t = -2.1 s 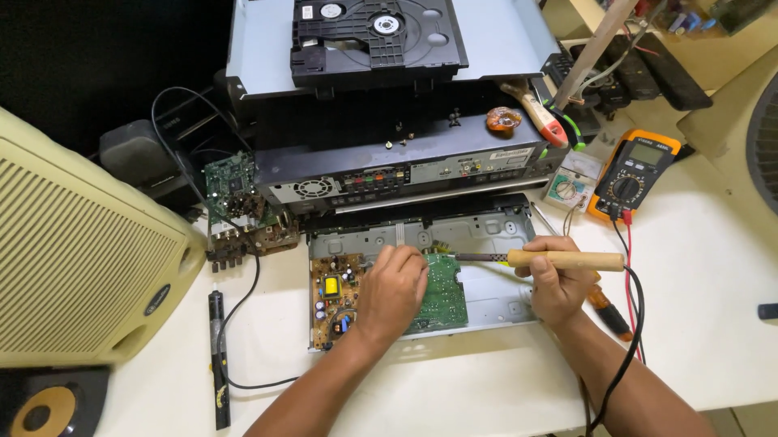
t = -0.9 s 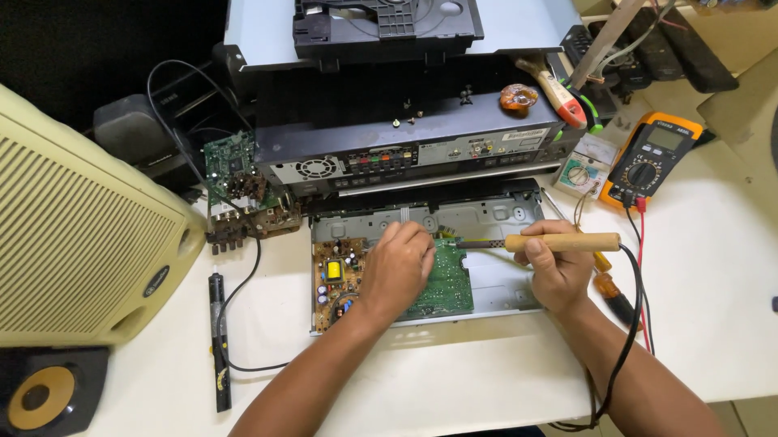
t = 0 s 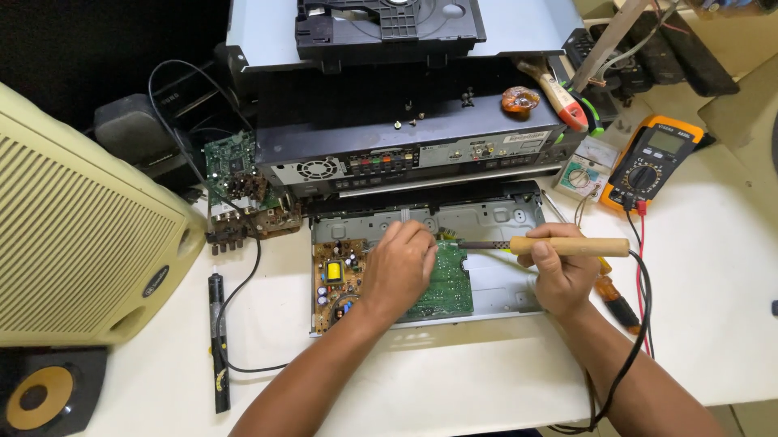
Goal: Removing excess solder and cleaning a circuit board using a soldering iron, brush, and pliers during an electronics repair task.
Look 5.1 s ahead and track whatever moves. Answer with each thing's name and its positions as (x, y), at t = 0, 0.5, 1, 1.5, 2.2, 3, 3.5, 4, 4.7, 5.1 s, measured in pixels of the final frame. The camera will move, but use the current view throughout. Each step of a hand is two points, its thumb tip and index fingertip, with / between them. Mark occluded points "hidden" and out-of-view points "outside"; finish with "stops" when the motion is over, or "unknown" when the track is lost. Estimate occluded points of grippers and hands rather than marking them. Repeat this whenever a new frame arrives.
soldering iron with wooden handle: (535, 246) (538, 239) (565, 239) (636, 297) hidden hidden (749, 316) stops
left hand: (431, 245)/(432, 248) (420, 242)/(408, 249) (420, 245)/(408, 251) (416, 248)/(409, 251) (417, 249)/(411, 251) (413, 254)/(407, 257) (412, 259)/(405, 259) stops
right hand: (539, 239)/(528, 233) (546, 235)/(538, 228) (569, 237)/(566, 228) (624, 325)/(613, 302) outside/(759, 334) unknown

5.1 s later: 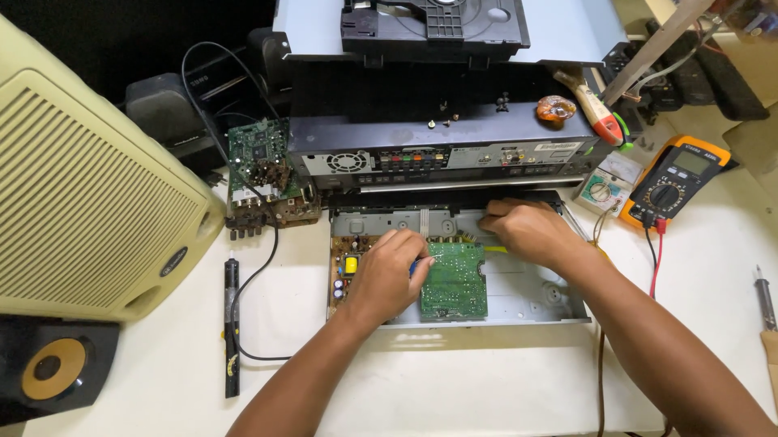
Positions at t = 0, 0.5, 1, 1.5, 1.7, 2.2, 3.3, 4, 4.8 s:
right hand: (492, 228)/(487, 231) (488, 231)/(489, 232) (492, 227)/(495, 233) (484, 234)/(491, 235) (482, 236)/(490, 237) (543, 220)/(538, 219) (558, 232)/(548, 233) (601, 214)/(583, 214) (535, 240)/(526, 245)

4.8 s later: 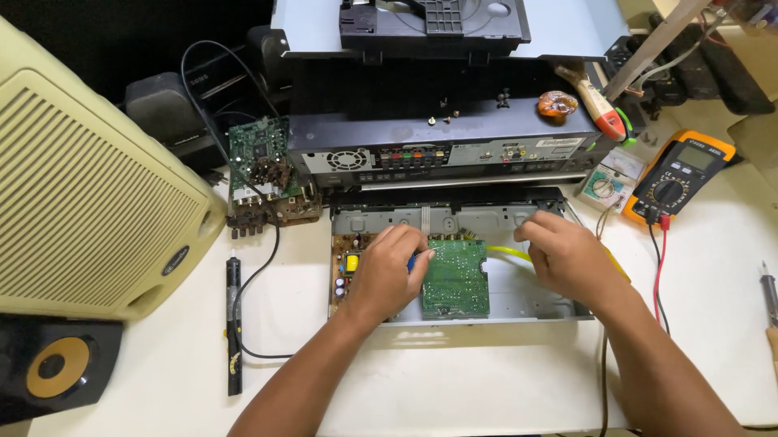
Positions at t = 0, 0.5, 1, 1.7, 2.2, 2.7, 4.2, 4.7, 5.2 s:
blue spool of solder wire: (412, 261) (410, 262) (406, 257) hidden hidden hidden (281, 278) stops
square green circuit board with RCA jacks: (455, 278) (455, 278) (455, 278) (455, 278) (455, 278) (455, 278) (435, 245) (430, 245) (426, 246)
neon yellow toothbrush: (518, 252) (518, 252) (518, 249) (501, 253) (495, 252) (497, 252) (478, 261) (541, 207) (493, 267)
left hand: (429, 252)/(423, 256) (429, 252)/(425, 253) (418, 246)/(415, 251) (386, 232)/(381, 238) (305, 243)/(301, 250) (302, 264)/(290, 258) (438, 264)/(416, 208) (429, 265)/(405, 210) (429, 271)/(412, 220)
right hand: (537, 238)/(528, 243) (614, 224)/(608, 219) (529, 261)/(519, 245) (491, 255)/(480, 245) (489, 258)/(476, 240) (485, 255)/(476, 241) (487, 262)/(473, 255) (543, 217)/(540, 217) (505, 263)/(494, 264)

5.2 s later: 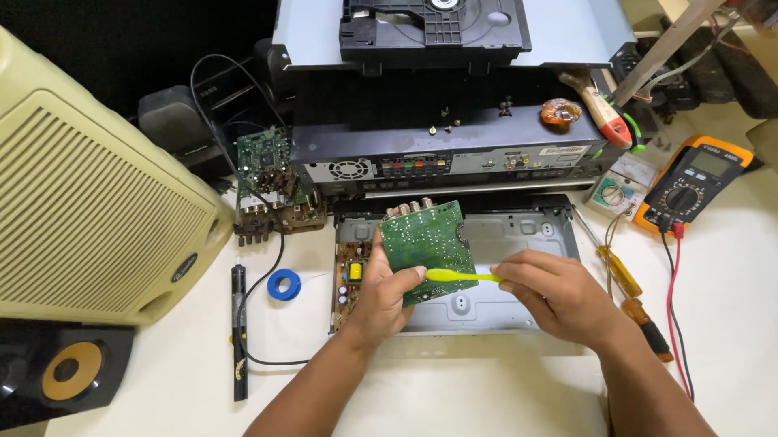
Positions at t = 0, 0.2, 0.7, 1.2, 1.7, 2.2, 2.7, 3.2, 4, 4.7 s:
square green circuit board with RCA jacks: (428, 252) (434, 257) (434, 258) (429, 258) (434, 260) (443, 275) (440, 274) (439, 267) (443, 271) (439, 264)
neon yellow toothbrush: (490, 277) (526, 232) (507, 287) (515, 273) (525, 245) (542, 222) (499, 259) (489, 275) (483, 292) (474, 295)
left hand: (430, 279)/(413, 227) (431, 283)/(414, 225) (390, 248)/(392, 228) (380, 228)/(417, 202) (387, 237)/(420, 220) (405, 242)/(428, 227) (410, 239)/(419, 226) (393, 235)/(416, 223) (403, 249)/(414, 232) (383, 243)/(401, 230)
right hand: (506, 271)/(495, 272) (540, 238)/(530, 240) (516, 275)/(513, 281) (521, 268)/(515, 271) (527, 246)/(523, 245) (545, 227)/(543, 228) (524, 257)/(513, 262) (507, 272)/(501, 276) (502, 282)/(503, 290) (492, 283)/(493, 290)

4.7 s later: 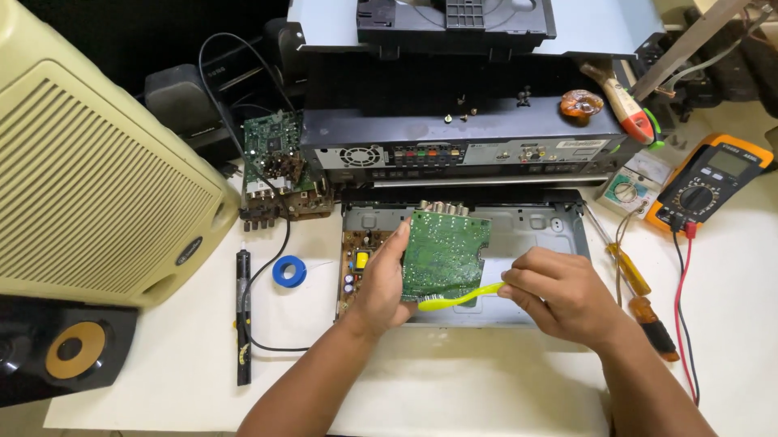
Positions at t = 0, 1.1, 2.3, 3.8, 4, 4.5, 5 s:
square green circuit board with RCA jacks: (445, 257) (458, 274) (442, 252) (432, 248) (432, 245) (445, 247) (447, 247)
neon yellow toothbrush: (485, 290) (516, 249) (520, 275) (564, 209) (584, 228) (503, 327) (506, 328)
left hand: (391, 234)/(410, 222) (414, 237)/(436, 223) (397, 227)/(398, 225) (424, 252)/(419, 215) (423, 264)/(416, 213) (446, 278)/(436, 219) (445, 276)/(437, 223)
right hand: (504, 278)/(504, 285) (526, 251)/(529, 255) (541, 270)/(548, 272) (570, 220)/(578, 228) (543, 247)/(545, 237) (484, 289)/(472, 263) (489, 290)/(474, 271)

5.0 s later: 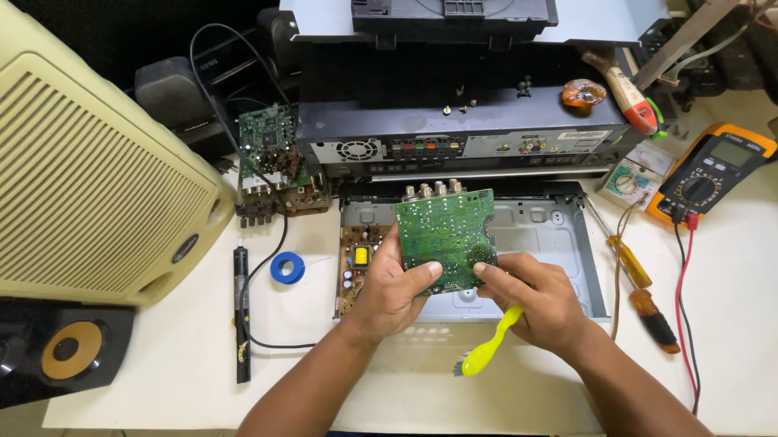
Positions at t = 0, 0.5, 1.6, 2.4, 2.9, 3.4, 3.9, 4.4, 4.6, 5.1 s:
square green circuit board with RCA jacks: (446, 242) (457, 241) (447, 235) (457, 258) (457, 247) (473, 241) (462, 260) (453, 272) stops
neon yellow toothbrush: (506, 323) (527, 340) (517, 337) (561, 269) (551, 237) (565, 236) (549, 239) (536, 248) (536, 248) (536, 241)
left hand: (444, 271)/(435, 217) (446, 288)/(448, 235) (442, 271)/(439, 223) (418, 248)/(450, 226) (399, 260)/(432, 213) (416, 276)/(402, 195) (415, 249)/(418, 204) (419, 239)/(426, 229) stops
right hand: (489, 284)/(473, 266) (492, 299)/(500, 279) (487, 289)/(496, 278) (526, 269)/(489, 244) (531, 257)/(499, 230) (519, 266)/(510, 224) (499, 275)/(493, 228) (485, 284)/(477, 232) stops

